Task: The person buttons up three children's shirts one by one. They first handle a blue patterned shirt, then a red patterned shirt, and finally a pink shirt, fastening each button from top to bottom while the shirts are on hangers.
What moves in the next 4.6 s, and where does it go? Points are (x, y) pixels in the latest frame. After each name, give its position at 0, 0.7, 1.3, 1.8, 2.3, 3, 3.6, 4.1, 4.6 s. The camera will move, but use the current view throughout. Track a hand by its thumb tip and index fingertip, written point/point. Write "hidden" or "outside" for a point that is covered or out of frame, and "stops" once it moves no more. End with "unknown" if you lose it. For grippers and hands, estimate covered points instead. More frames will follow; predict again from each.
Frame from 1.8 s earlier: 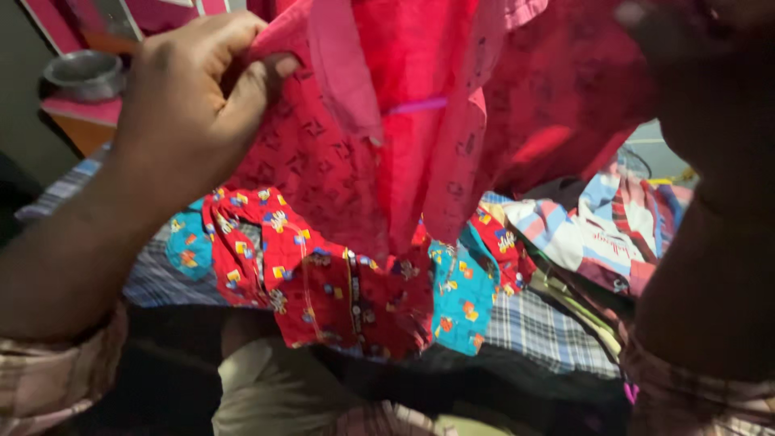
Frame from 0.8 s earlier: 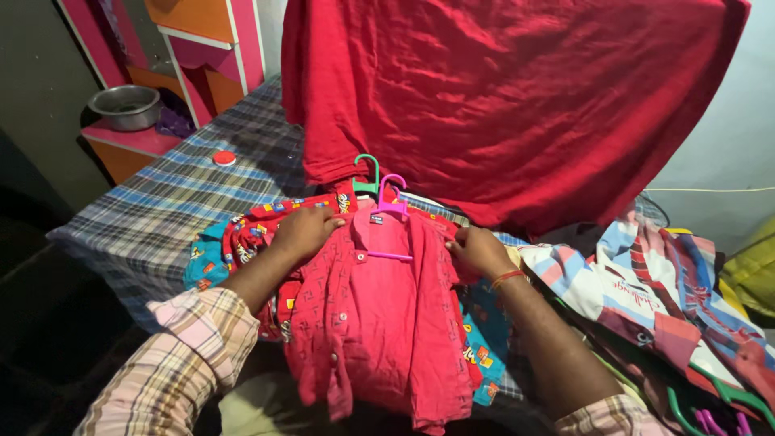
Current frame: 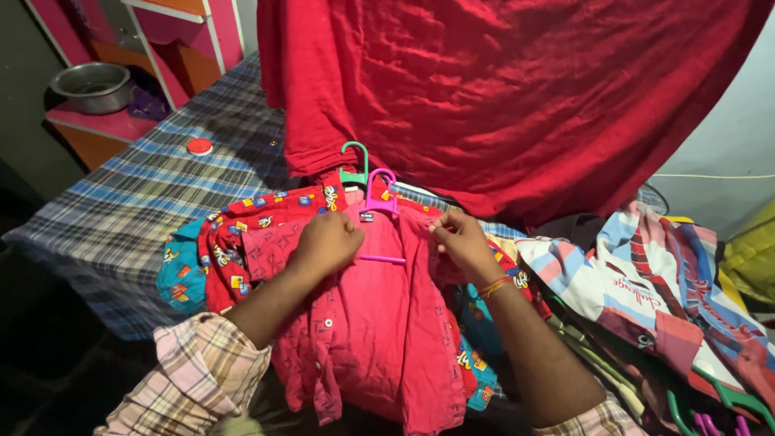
pink patterned shirt on a pink hanger: (375, 312) (385, 290) (376, 292) (375, 298) (373, 296) (377, 309) stops
left hand: (360, 228)/(352, 238) (378, 211)/(377, 210) (368, 225)/(375, 222) (380, 209)/(382, 205) (381, 218)/(378, 219) (385, 215)/(383, 215) (388, 214)/(381, 218) (384, 213)/(373, 223) (383, 215)/(370, 225)
right hand: (431, 227)/(435, 231) (419, 226)/(410, 211) (405, 231)/(404, 221) (398, 222)/(397, 218) (401, 224)/(400, 220) (400, 226)/(398, 219) (395, 225)/(395, 218) (386, 227)/(388, 222) (387, 230)/(388, 223)

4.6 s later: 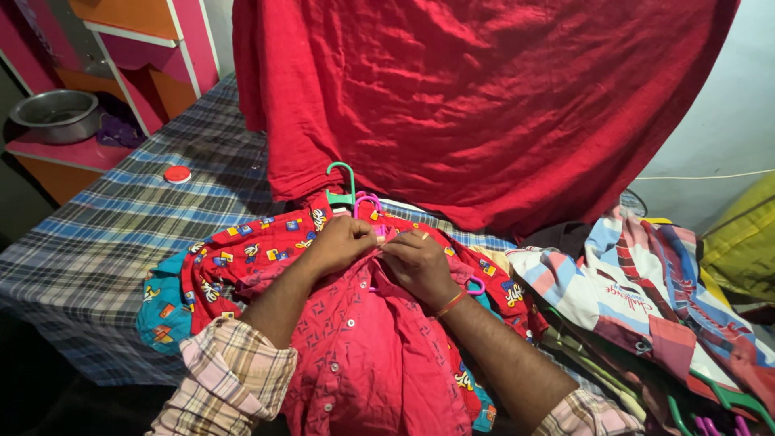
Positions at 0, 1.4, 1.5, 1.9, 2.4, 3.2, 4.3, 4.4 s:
left hand: (377, 238)/(364, 249) (379, 255)/(375, 249) (379, 254)/(375, 249) (382, 250)/(381, 251) (381, 244)/(379, 248) (377, 228)/(370, 219) (369, 301)/(365, 294) (368, 296)/(366, 292)
right hand: (382, 256)/(383, 248) (388, 255)/(389, 250) (388, 254)/(389, 251) (387, 250)/(394, 252) (382, 255)/(389, 243) (384, 278)/(381, 280) (383, 295)/(385, 294) (383, 297)/(386, 295)

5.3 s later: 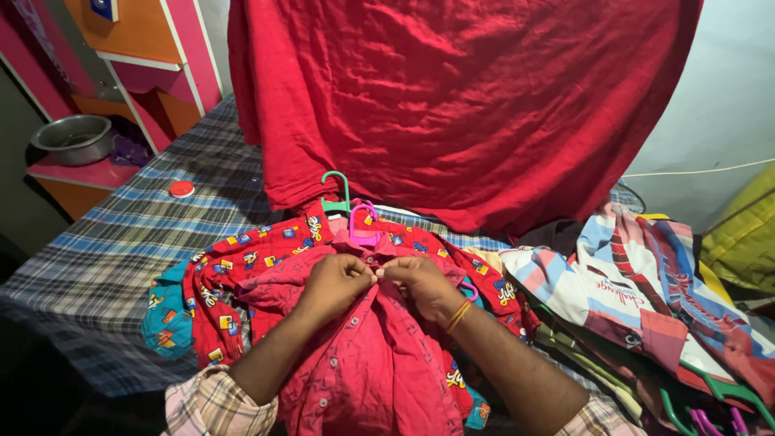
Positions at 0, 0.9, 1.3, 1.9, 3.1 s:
right hand: (383, 271)/(382, 276) (381, 275)/(376, 280) (381, 275)/(378, 280) (371, 283)/(372, 283) (375, 279)/(380, 288)

